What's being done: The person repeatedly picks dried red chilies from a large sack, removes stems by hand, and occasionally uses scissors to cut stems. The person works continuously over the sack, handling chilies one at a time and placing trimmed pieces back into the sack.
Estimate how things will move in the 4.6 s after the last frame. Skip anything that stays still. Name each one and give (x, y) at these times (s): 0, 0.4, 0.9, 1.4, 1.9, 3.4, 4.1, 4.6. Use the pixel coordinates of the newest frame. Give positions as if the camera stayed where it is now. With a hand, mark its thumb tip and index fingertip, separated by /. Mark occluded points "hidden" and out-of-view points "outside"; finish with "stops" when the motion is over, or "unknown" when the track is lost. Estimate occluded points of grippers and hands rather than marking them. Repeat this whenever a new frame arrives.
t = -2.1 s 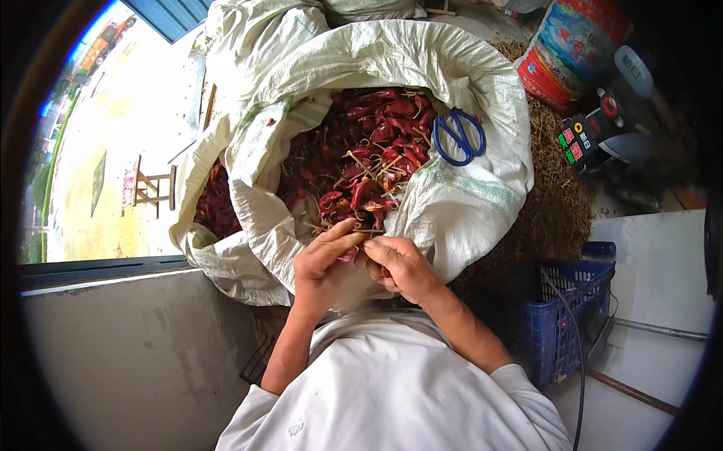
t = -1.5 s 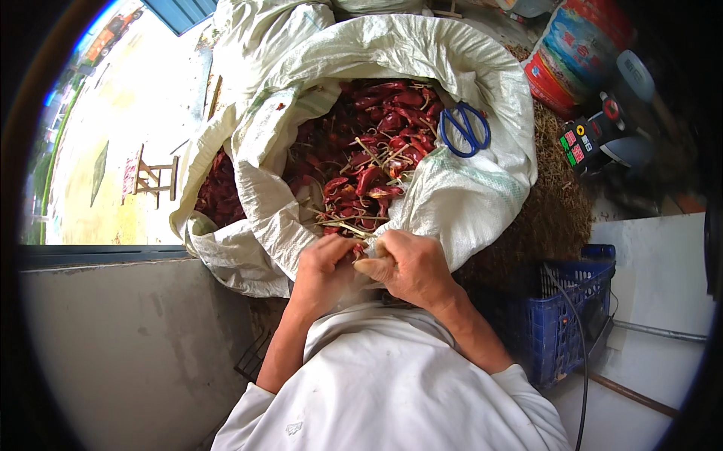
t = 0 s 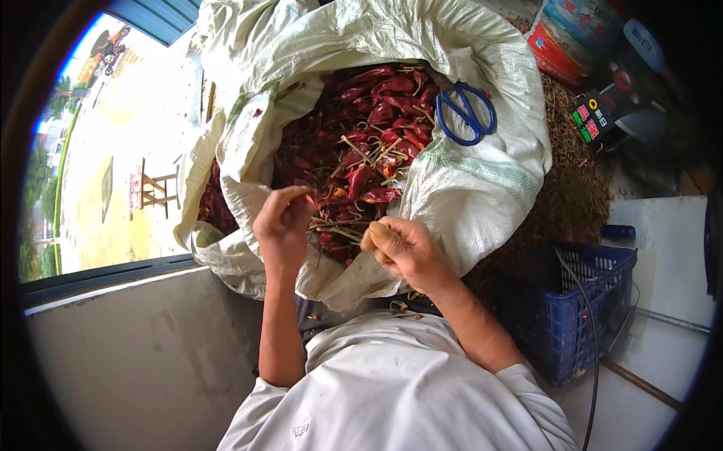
small bunch of dried red chilies: (308, 203) (319, 251) (303, 231) (316, 227) (351, 236) (371, 231) (349, 228) (330, 229)
left hand: (305, 206)/(306, 193) (331, 256)/(331, 221) (311, 228)/(312, 219) (309, 219)/(325, 219) (339, 217)/(362, 220) (372, 235)/(375, 227) (339, 225)/(345, 230) (323, 220)/(328, 229)
right hand: (373, 229)/(371, 251) (346, 248)/(352, 247) (362, 212)/(375, 215) (346, 227)/(369, 222) (360, 244)/(363, 231) (373, 226)/(388, 228) (358, 232)/(358, 226) (346, 225)/(349, 226)

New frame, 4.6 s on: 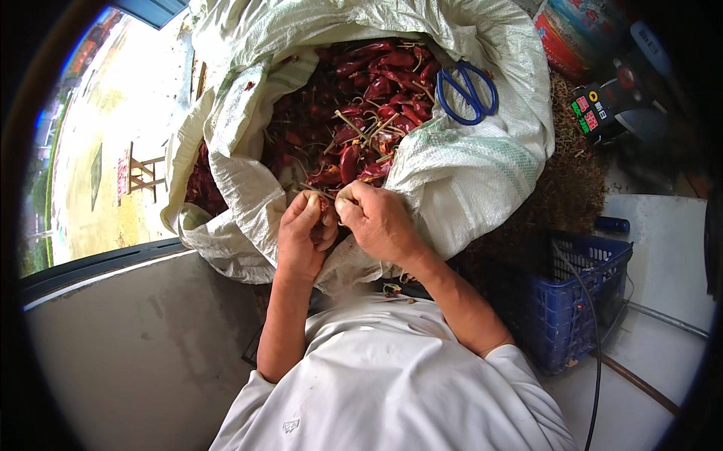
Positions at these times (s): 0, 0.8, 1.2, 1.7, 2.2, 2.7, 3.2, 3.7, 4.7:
handful of dried red chilies: hidden hidden (306, 165) (305, 190) (326, 223) (285, 202) (320, 163) (319, 214) (309, 229)
left hand: (316, 196)/(322, 206) (348, 169)/(338, 150) (325, 167)/(323, 157) (299, 181)/(294, 172) (323, 220)/(322, 215) (274, 176)/(280, 185) (339, 161)/(324, 157) (329, 218)/(326, 202) (331, 224)/(326, 211)
right hand: (341, 202)/(344, 203) (365, 218)/(368, 220) (366, 216)/(369, 218) (351, 219)/(363, 214) (333, 237)/(359, 240) (330, 304)/(350, 305) (372, 217)/(363, 218) (339, 218)/(340, 212) (369, 192)/(382, 194)

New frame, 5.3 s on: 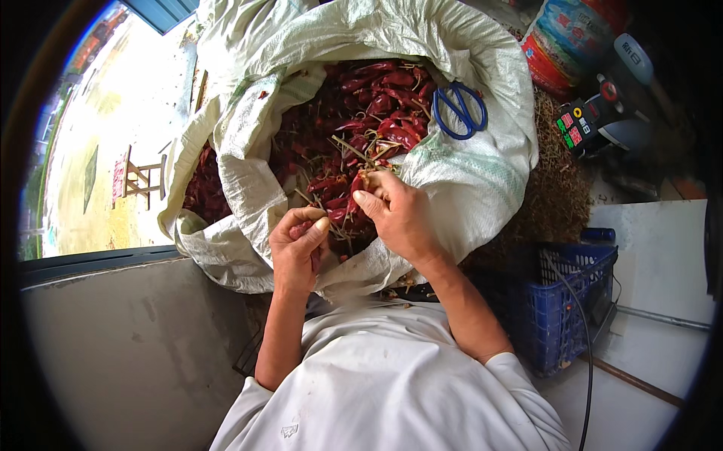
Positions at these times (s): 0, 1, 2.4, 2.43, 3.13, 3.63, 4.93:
handful of dried red chilies: (303, 231) (338, 255) (300, 192) (301, 192) (306, 216) (296, 215) (336, 247)
dried red chili: hidden hidden hidden hidden (359, 201) (353, 170) hidden
left hand: (322, 219)/(320, 214) (340, 263)/(352, 247) (304, 194)/(304, 182) (304, 192)/(304, 181) (320, 217)/(319, 199) (290, 186)/(294, 194) (354, 258)/(349, 252)
right hand: (359, 190)/(364, 184) (354, 259)/(377, 262) (349, 298)/(364, 291) (347, 297)/(365, 290) (360, 232)/(364, 223) (354, 179)/(369, 194) (356, 235)/(374, 249)

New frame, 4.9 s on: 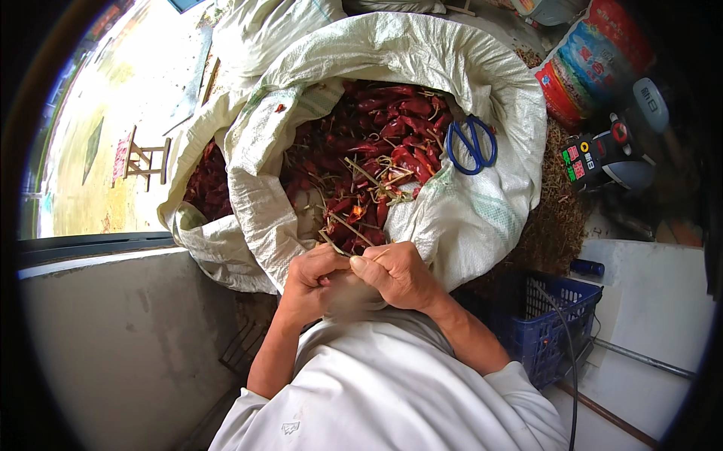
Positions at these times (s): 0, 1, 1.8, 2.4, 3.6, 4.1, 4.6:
handful of dried red chilies: (337, 271) (308, 194) (319, 226) (315, 238) (317, 270) (287, 268) hidden
left hand: (353, 281)/(348, 275) (326, 194)/(325, 185) (330, 226)/(331, 216) (333, 245)/(326, 224) (331, 266)/(328, 254) (292, 265)/(289, 257) (218, 185)/(201, 176)
right hand: (358, 264)/(373, 276) (374, 237)/(373, 231) (336, 236)/(348, 238) (346, 240)/(341, 235) (351, 250)/(350, 263) (365, 257)/(362, 262) (359, 253)/(348, 262)

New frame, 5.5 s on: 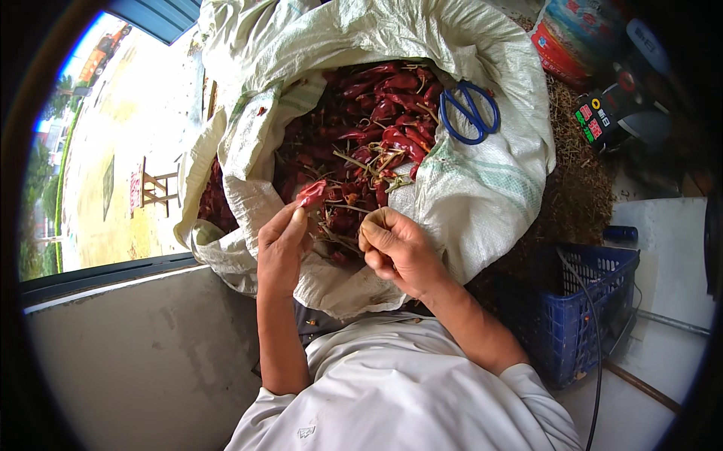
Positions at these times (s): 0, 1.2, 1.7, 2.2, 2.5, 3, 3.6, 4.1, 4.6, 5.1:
bunch of chili stem scraps: hidden hidden (354, 197) (395, 205) (384, 229) (384, 247) hidden hidden hidden hidden
dried red chili: (311, 195) hidden (343, 230) hidden hidden hidden hidden hidden hidden hidden
dried red chilies with stems: hidden hidden hidden hidden hidden (317, 156) (329, 227) (351, 265) (334, 257) (369, 234)
left hand: (302, 210)/(315, 203) (352, 279)/(345, 274) (338, 229)/(348, 234) (318, 164)/(320, 147) (308, 166)/(313, 152) (308, 161)/(308, 156) (327, 230)/(334, 223) (354, 281)/(350, 272) (347, 261)/(347, 252) (364, 229)/(373, 227)
right hand: (369, 223)/(365, 233) (351, 262)/(376, 261) (358, 202)/(371, 234) (402, 169)/(391, 191) (385, 202)/(370, 210) (385, 218)/(373, 228) (343, 238)/(355, 243) (354, 269)/(384, 263) (353, 232)/(374, 257) (369, 234)/(379, 207)

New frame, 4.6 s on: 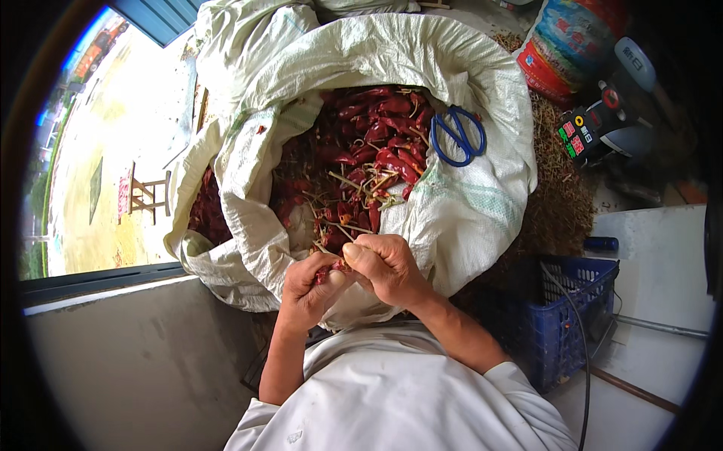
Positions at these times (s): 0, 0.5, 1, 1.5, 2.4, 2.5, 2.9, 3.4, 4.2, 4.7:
dried red chilies with stems: (330, 272) (363, 251) (345, 237) hidden hidden hidden hidden hidden hidden hidden
dried red chili: hidden hidden hidden hidden (354, 228) (357, 234) (351, 252) (342, 275) hidden hidden
left hand: (342, 276)/(341, 267) (359, 246)/(367, 244) (332, 235)/(348, 235) (339, 172)/(339, 150) (354, 239)/(349, 211) (358, 243)/(355, 218) (354, 272)/(360, 252) (357, 278)/(354, 267) (262, 127)/(264, 118) (295, 163)/(292, 149)
right hand: (349, 249)/(368, 272) (362, 250)/(373, 226) (438, 174)/(433, 199) (393, 226)/(392, 234) (371, 234)/(365, 236) (364, 247)/(360, 242) (358, 271)/(382, 261) (360, 262)/(379, 275) (378, 241)/(375, 240) (369, 235)/(363, 246)

